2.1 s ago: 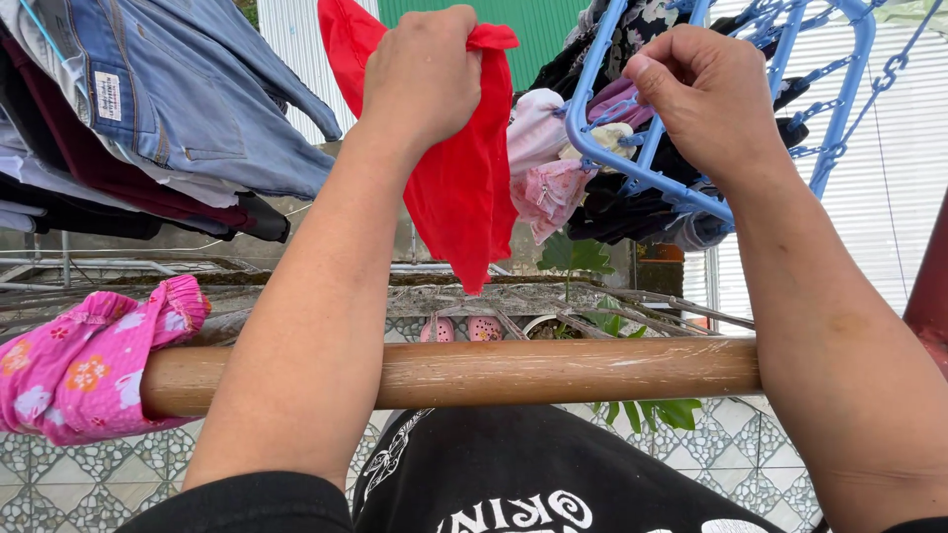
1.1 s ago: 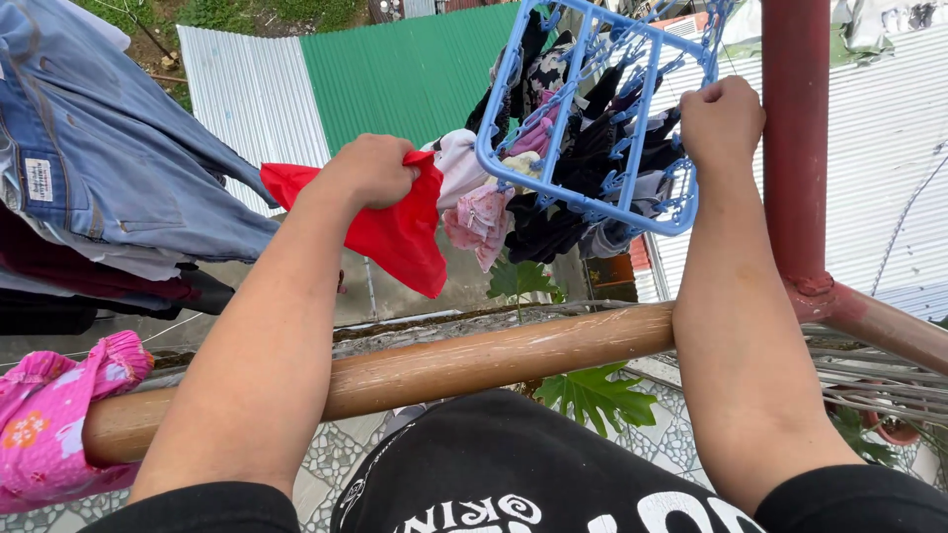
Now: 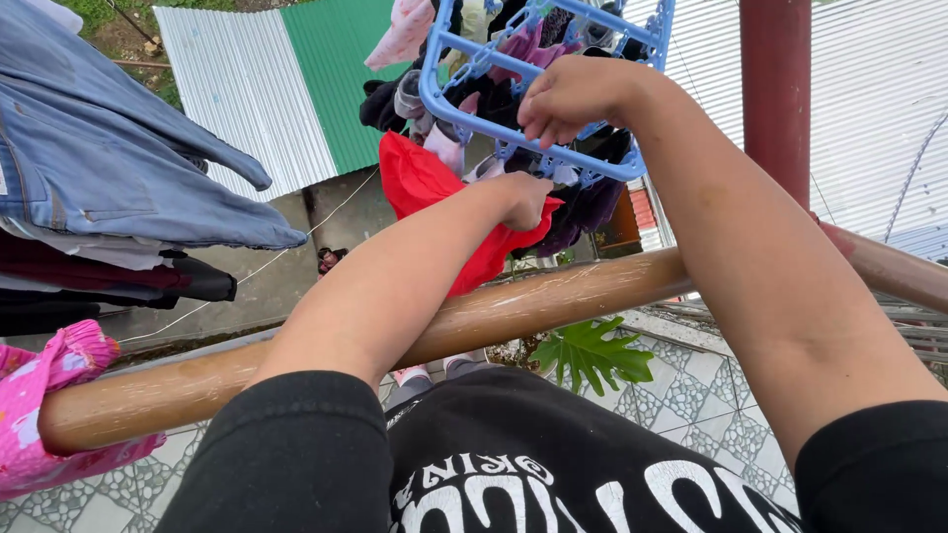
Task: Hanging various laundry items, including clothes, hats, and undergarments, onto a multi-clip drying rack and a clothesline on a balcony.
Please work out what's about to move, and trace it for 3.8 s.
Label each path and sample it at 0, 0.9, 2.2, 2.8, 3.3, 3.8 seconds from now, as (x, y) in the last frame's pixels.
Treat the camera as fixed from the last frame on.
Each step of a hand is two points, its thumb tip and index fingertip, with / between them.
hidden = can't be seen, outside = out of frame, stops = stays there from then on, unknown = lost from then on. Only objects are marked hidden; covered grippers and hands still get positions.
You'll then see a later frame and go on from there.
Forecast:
red garment: (430, 192) (441, 202) (442, 176) (468, 198) stops
blue multi-clip drying rack: (545, 67) (523, 74) (541, 62) (524, 73) (568, 58) (492, 16)
left hand: (531, 214)/(539, 198) (501, 213)/(519, 183) (516, 160)/(515, 162) (525, 149)/(521, 143) (450, 173)/(428, 172) (296, 117)/(280, 98)
right hand: (533, 108)/(528, 121) (573, 144)/(574, 117) (539, 146)/(540, 144) (536, 144)/(536, 141) (596, 99)/(598, 92) (508, 79)/(547, 75)

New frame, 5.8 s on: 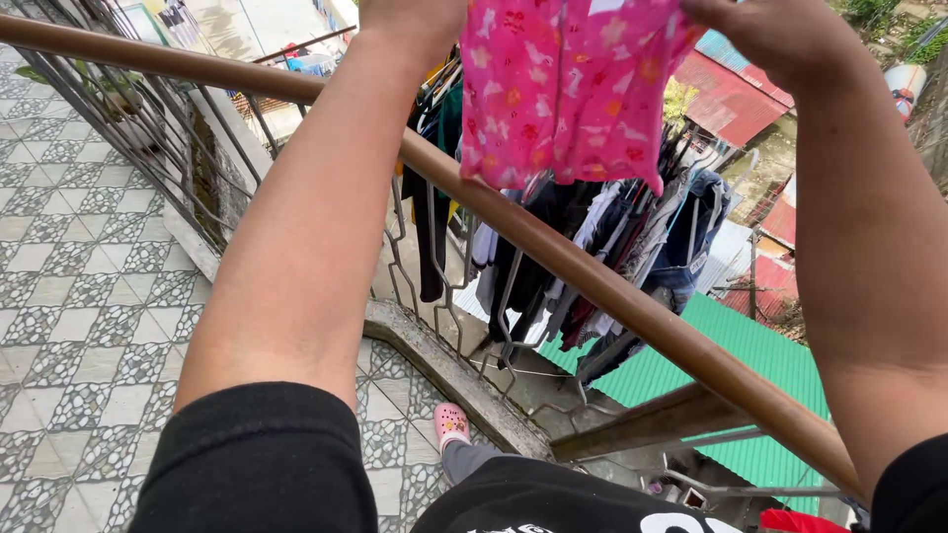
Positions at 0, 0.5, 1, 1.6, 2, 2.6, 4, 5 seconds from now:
pink patterned shorts: (566, 89) (549, 137) (534, 246) (508, 245) (502, 273) (502, 283) (522, 286) (524, 285)
blue wire hanger: hidden hidden hidden hidden hidden hidden (609, 189) (635, 184)
right hand: (678, 30)/(680, 19) (636, 73)/(652, 83) (610, 193)/(616, 197) (537, 215)/(537, 213) (553, 206)/(551, 211) (573, 253)/(572, 258) (602, 218)/(598, 223) (641, 159)/(635, 160)

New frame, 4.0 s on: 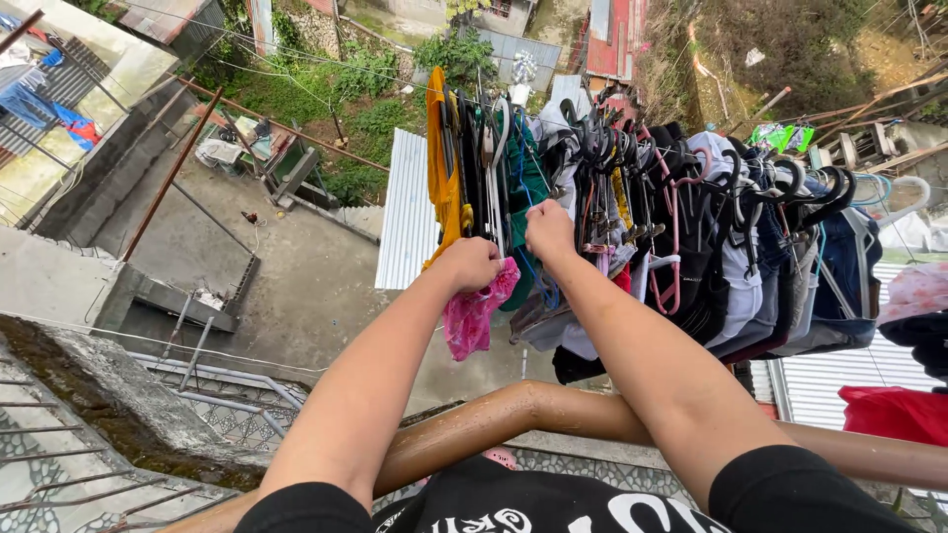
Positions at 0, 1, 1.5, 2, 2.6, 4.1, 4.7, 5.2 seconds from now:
pink patterned shorts: (476, 311) (476, 309) (491, 279) (585, 280) (571, 261) (535, 257) (550, 222) (524, 220)
blue wire hanger: (524, 170) (572, 173) (642, 199) (677, 207) (669, 249) (680, 240) (779, 193) (573, 128)
left hand: (505, 266)/(496, 269) (508, 266)/(506, 250) (534, 219)/(526, 234) (628, 220)/(633, 224) (590, 217)/(598, 199) (562, 175)/(554, 165) (633, 95)/(611, 81) (451, 116)/(432, 119)
right hand: (533, 209)/(532, 215) (565, 139)/(559, 143) (679, 172)/(654, 175) (744, 164)/(717, 171) (647, 209)/(636, 204) (679, 219)/(671, 214) (576, 246)/(594, 211) (689, 255)/(696, 245)

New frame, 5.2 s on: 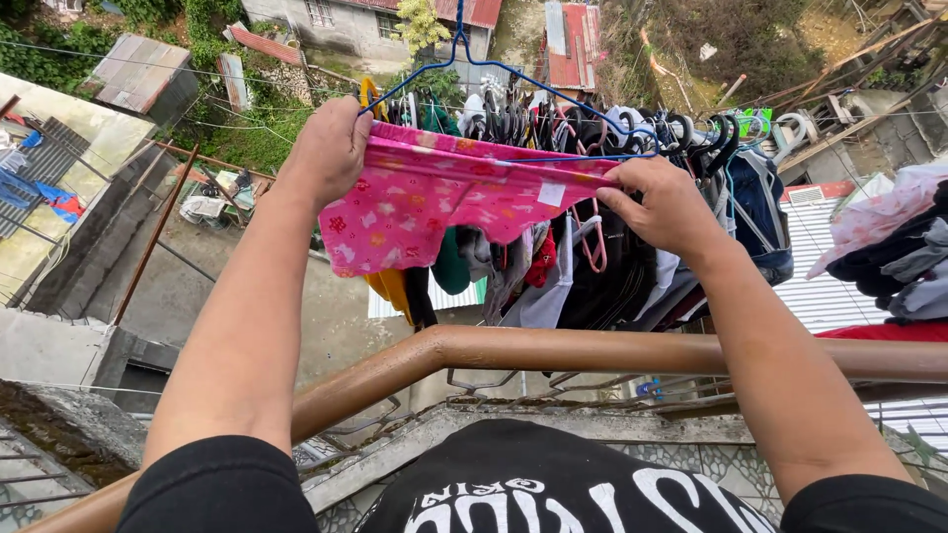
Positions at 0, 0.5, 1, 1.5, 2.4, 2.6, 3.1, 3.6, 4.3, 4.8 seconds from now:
pink patterned shorts: (452, 192) (447, 210) (402, 267) (392, 277) (410, 304) (405, 301) (418, 315) (418, 320) (432, 233) (512, 176)
blue wire hanger: (474, 104) (549, 157) (588, 169) (577, 181) (495, 202) (490, 206) (468, 225) (466, 219) (460, 166) hidden
bunch of hangers with yellow and black clothes: (393, 281) (393, 281) (393, 281) (390, 158) (367, 173) (359, 173) (326, 164) (362, 232) stops
left hand: (369, 114)/(355, 121) (447, 136)/(428, 138) (375, 191)/(367, 203) (448, 253)/(466, 222) (394, 243)/(397, 232) (391, 244)/(393, 235) (412, 267)/(411, 253) (436, 284)/(435, 264) (398, 163)/(403, 159) (472, 104)/(490, 96)
right hand: (600, 195)/(605, 185) (590, 144)/(609, 124) (601, 146)/(593, 169) (584, 150)/(572, 171) (490, 142)/(480, 150) (490, 154)/(480, 161) (465, 196)/(462, 203) (471, 214)/(478, 197) (483, 240)/(469, 232) (625, 165)/(614, 161)

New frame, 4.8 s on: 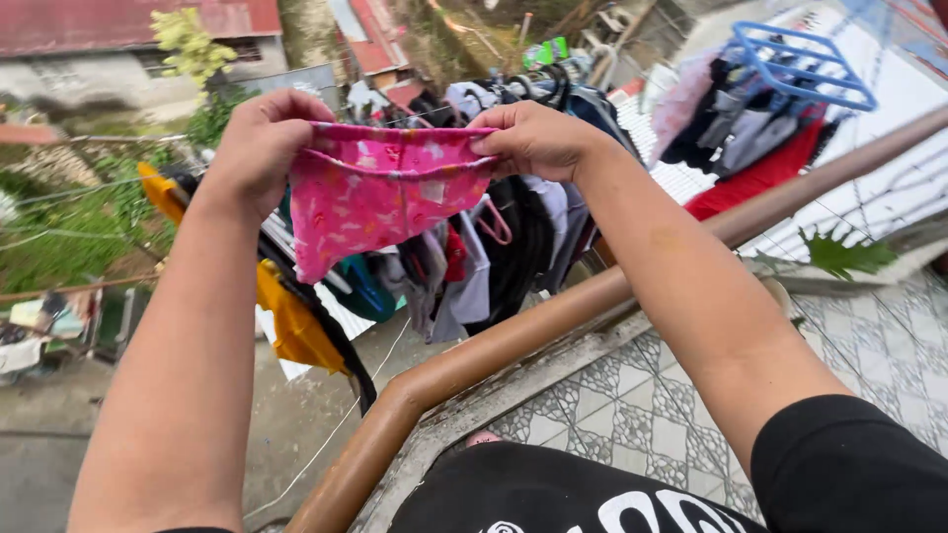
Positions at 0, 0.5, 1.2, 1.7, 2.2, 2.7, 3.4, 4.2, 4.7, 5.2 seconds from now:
blue multi-clip drying rack: (800, 67) (800, 67) (800, 67) (800, 67) (800, 67) (800, 67) (737, 113) (780, 102) (756, 108) (756, 104)
pink patterned shorts: (382, 192) (579, 227) (728, 174) (751, 161) (772, 147) (817, 169) (705, 233) (748, 217) (731, 207) (728, 207)
left hand: (313, 140)/(327, 127) (538, 128)/(560, 127) (706, 145)/(692, 131) (739, 109)/(733, 91) (722, 136)/(718, 130) (819, 160)/(806, 153) (722, 215)/(701, 211) (764, 182)/(742, 170) (734, 169)/(715, 163) (742, 173)/(717, 167)
right hand: (476, 144)/(466, 144) (705, 162)/(666, 148) (880, 122)/(850, 140) (846, 142)/(846, 129) (838, 103)/(834, 104) (813, 150)/(803, 147) (803, 139)/(785, 143) (814, 122)/(786, 128) (816, 114)/(799, 120) (832, 100)/(822, 109)

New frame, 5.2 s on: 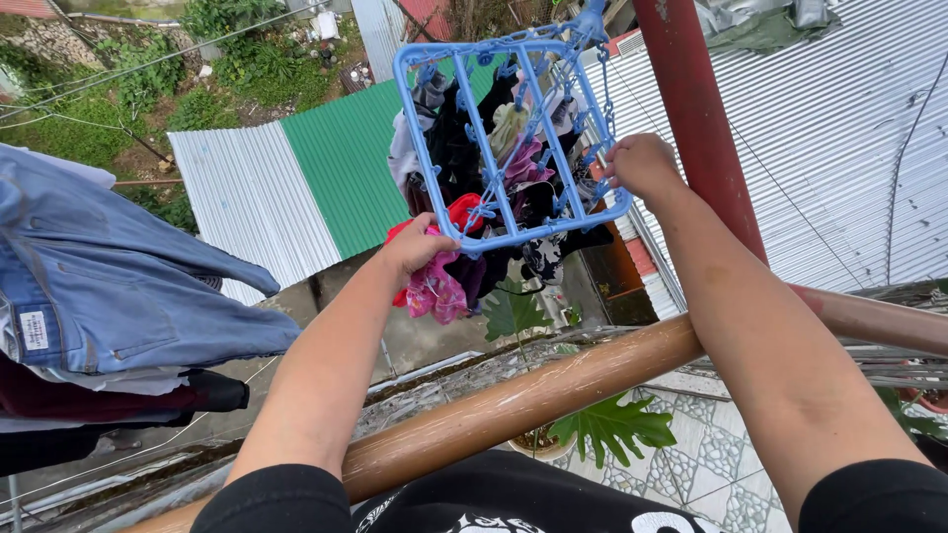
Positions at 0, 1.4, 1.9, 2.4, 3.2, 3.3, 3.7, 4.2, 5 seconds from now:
blue multi-clip drying rack: (511, 141) (525, 144) (537, 152) (535, 159) (541, 162) (537, 159) (518, 140) (533, 156) (511, 147)
pink patterned shorts: (436, 286) (436, 302) (429, 314) (441, 312) (514, 336) (487, 332) (427, 283) (438, 312) (440, 297)
left hand: (458, 244)/(451, 221) (442, 260)/(443, 209) (459, 281)/(454, 277) (440, 269)/(435, 238) (508, 310)/(510, 283) (479, 304)/(478, 293) (444, 288)/(448, 281) (439, 279)/(427, 263) (428, 264)/(424, 256)
right hand: (617, 152)/(604, 162) (565, 245)/(561, 232) (542, 259)/(532, 218) (528, 273)/(513, 263) (468, 204)/(483, 188) (459, 224)/(468, 194) (450, 249)/(458, 225) (438, 250)/(456, 244) (415, 233)/(429, 233)

